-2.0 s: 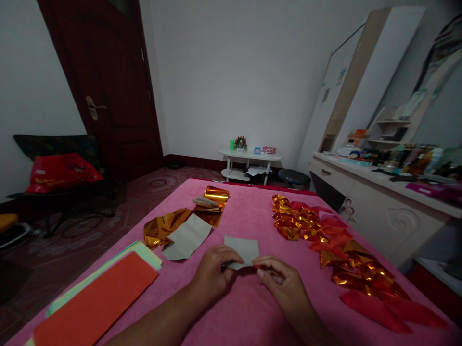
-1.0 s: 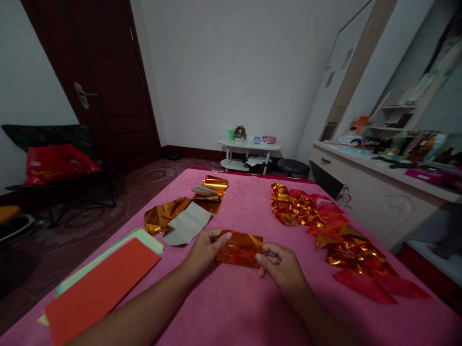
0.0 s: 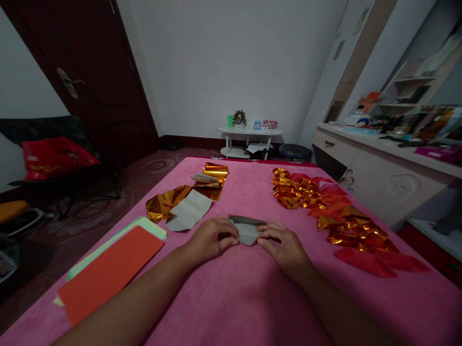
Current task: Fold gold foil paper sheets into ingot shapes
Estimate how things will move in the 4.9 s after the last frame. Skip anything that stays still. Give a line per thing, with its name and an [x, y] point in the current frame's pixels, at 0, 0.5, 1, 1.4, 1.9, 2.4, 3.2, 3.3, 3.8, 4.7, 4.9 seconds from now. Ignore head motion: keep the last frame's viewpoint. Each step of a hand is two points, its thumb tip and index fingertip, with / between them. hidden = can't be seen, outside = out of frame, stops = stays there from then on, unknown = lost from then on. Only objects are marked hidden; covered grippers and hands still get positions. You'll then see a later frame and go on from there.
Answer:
gold foil paper sheet with grey backing: [247, 231] [248, 222] [247, 216] [247, 216] [249, 220] [254, 226] [252, 206] [251, 202] [251, 206] [264, 205] [264, 201]
left hand: [238, 242]/[242, 241] [236, 224]/[234, 228] [236, 225]/[233, 218] [238, 227]/[230, 222] [245, 220]/[242, 216] [252, 223]/[253, 224] [250, 212]/[252, 215] [250, 211]/[252, 215] [240, 207]/[237, 215] [217, 195]/[218, 209] [239, 211]/[236, 195]
right hand: [260, 239]/[256, 240] [263, 227]/[263, 235] [262, 227]/[263, 228] [260, 227]/[263, 224] [258, 220]/[261, 217] [253, 224]/[250, 219] [249, 216]/[250, 231] [255, 215]/[256, 231] [263, 215]/[266, 232] [269, 214]/[268, 231] [269, 214]/[266, 228]

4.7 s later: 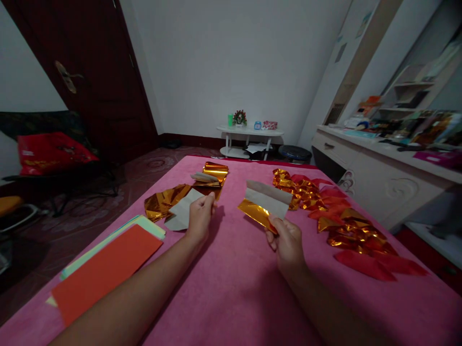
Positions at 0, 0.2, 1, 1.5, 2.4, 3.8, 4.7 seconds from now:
gold foil paper sheet with grey backing: [265, 206] [265, 202] [248, 210] [245, 213] [248, 217] [247, 217] [253, 219]
left hand: [217, 196]/[218, 210] [240, 212]/[237, 196] [239, 210]/[240, 218] [234, 217]/[239, 211] [238, 225]/[245, 225] [234, 209]/[231, 198] [246, 219]/[249, 213]
right hand: [270, 216]/[269, 233] [270, 215]/[266, 230] [261, 223]/[264, 203] [258, 227]/[252, 226] [257, 232]/[250, 231] [260, 222]/[260, 218] [267, 218]/[265, 215]

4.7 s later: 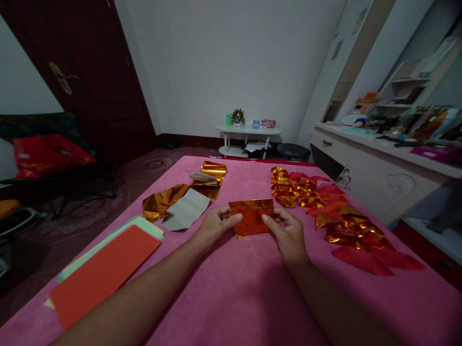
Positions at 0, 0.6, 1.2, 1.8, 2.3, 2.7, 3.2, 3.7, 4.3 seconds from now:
gold foil paper sheet with grey backing: [251, 217] [249, 225] [248, 228] [248, 222] [247, 219] [248, 224] [248, 229] [245, 226] [250, 232]
left hand: [244, 217]/[247, 211] [242, 212]/[242, 209] [241, 216]/[243, 208] [242, 215]/[243, 211] [241, 216]/[239, 205] [240, 217]/[241, 216] [245, 219]/[247, 225] [237, 211]/[235, 218] [246, 222]/[236, 228]
right hand: [264, 215]/[263, 212] [260, 215]/[257, 213] [259, 218]/[257, 210] [259, 217]/[257, 213] [260, 217]/[265, 211] [259, 217]/[258, 217] [255, 223]/[249, 225] [263, 218]/[262, 226] [259, 219]/[260, 229]

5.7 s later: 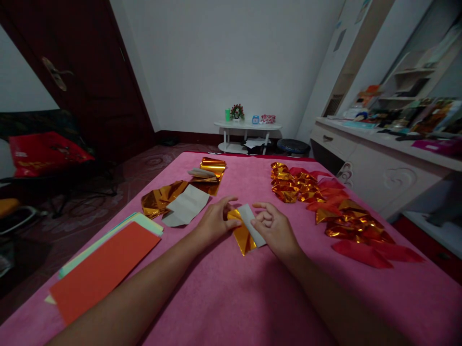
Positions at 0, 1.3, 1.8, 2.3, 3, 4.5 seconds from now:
left hand: [243, 224]/[242, 205] [248, 247]/[246, 233] [247, 247]/[246, 232] [239, 230]/[252, 223] [239, 230]/[256, 229] [242, 227]/[254, 227]

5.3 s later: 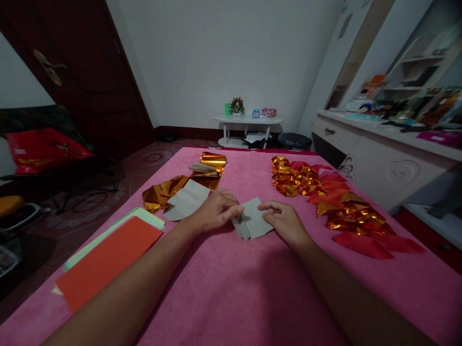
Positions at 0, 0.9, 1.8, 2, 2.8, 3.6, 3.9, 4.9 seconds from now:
gold foil paper sheet with grey backing: [251, 219] [252, 210] [246, 208] [244, 208] [241, 208] [247, 207] [248, 204] [247, 208]
left hand: [245, 209]/[237, 219] [247, 226]/[255, 224] [240, 215]/[236, 221] [237, 208]/[233, 217] [235, 213]/[230, 192] [241, 204]/[237, 210] [238, 201]/[234, 203] [230, 209]/[229, 213]
right hand: [263, 216]/[259, 210] [279, 212]/[265, 200] [259, 214]/[256, 220] [259, 213]/[261, 222] [254, 213]/[260, 213] [255, 206]/[254, 203] [260, 201]/[260, 212] [265, 207]/[268, 210]

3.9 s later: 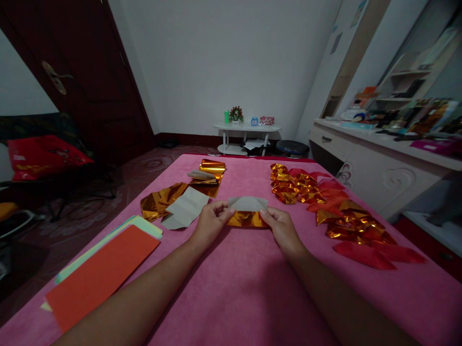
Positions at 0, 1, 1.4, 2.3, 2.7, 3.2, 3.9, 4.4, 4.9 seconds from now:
gold foil paper sheet with grey backing: [247, 212] [246, 216] [245, 211] [246, 215] [243, 211] [245, 214] [238, 216] [245, 218] [244, 216]
left hand: [237, 209]/[233, 211] [229, 217]/[228, 222] [231, 218]/[234, 223] [240, 220]/[239, 216] [238, 215]/[236, 210] [238, 214]/[237, 216] [225, 202]/[227, 196] [250, 241]/[256, 229] [244, 230]/[251, 230]
right hand: [260, 210]/[259, 221] [265, 215]/[267, 218] [260, 213]/[253, 203] [257, 213]/[256, 205] [258, 213]/[256, 207] [257, 215]/[258, 212] [252, 224]/[250, 219] [258, 227]/[255, 225] [258, 232]/[253, 228]

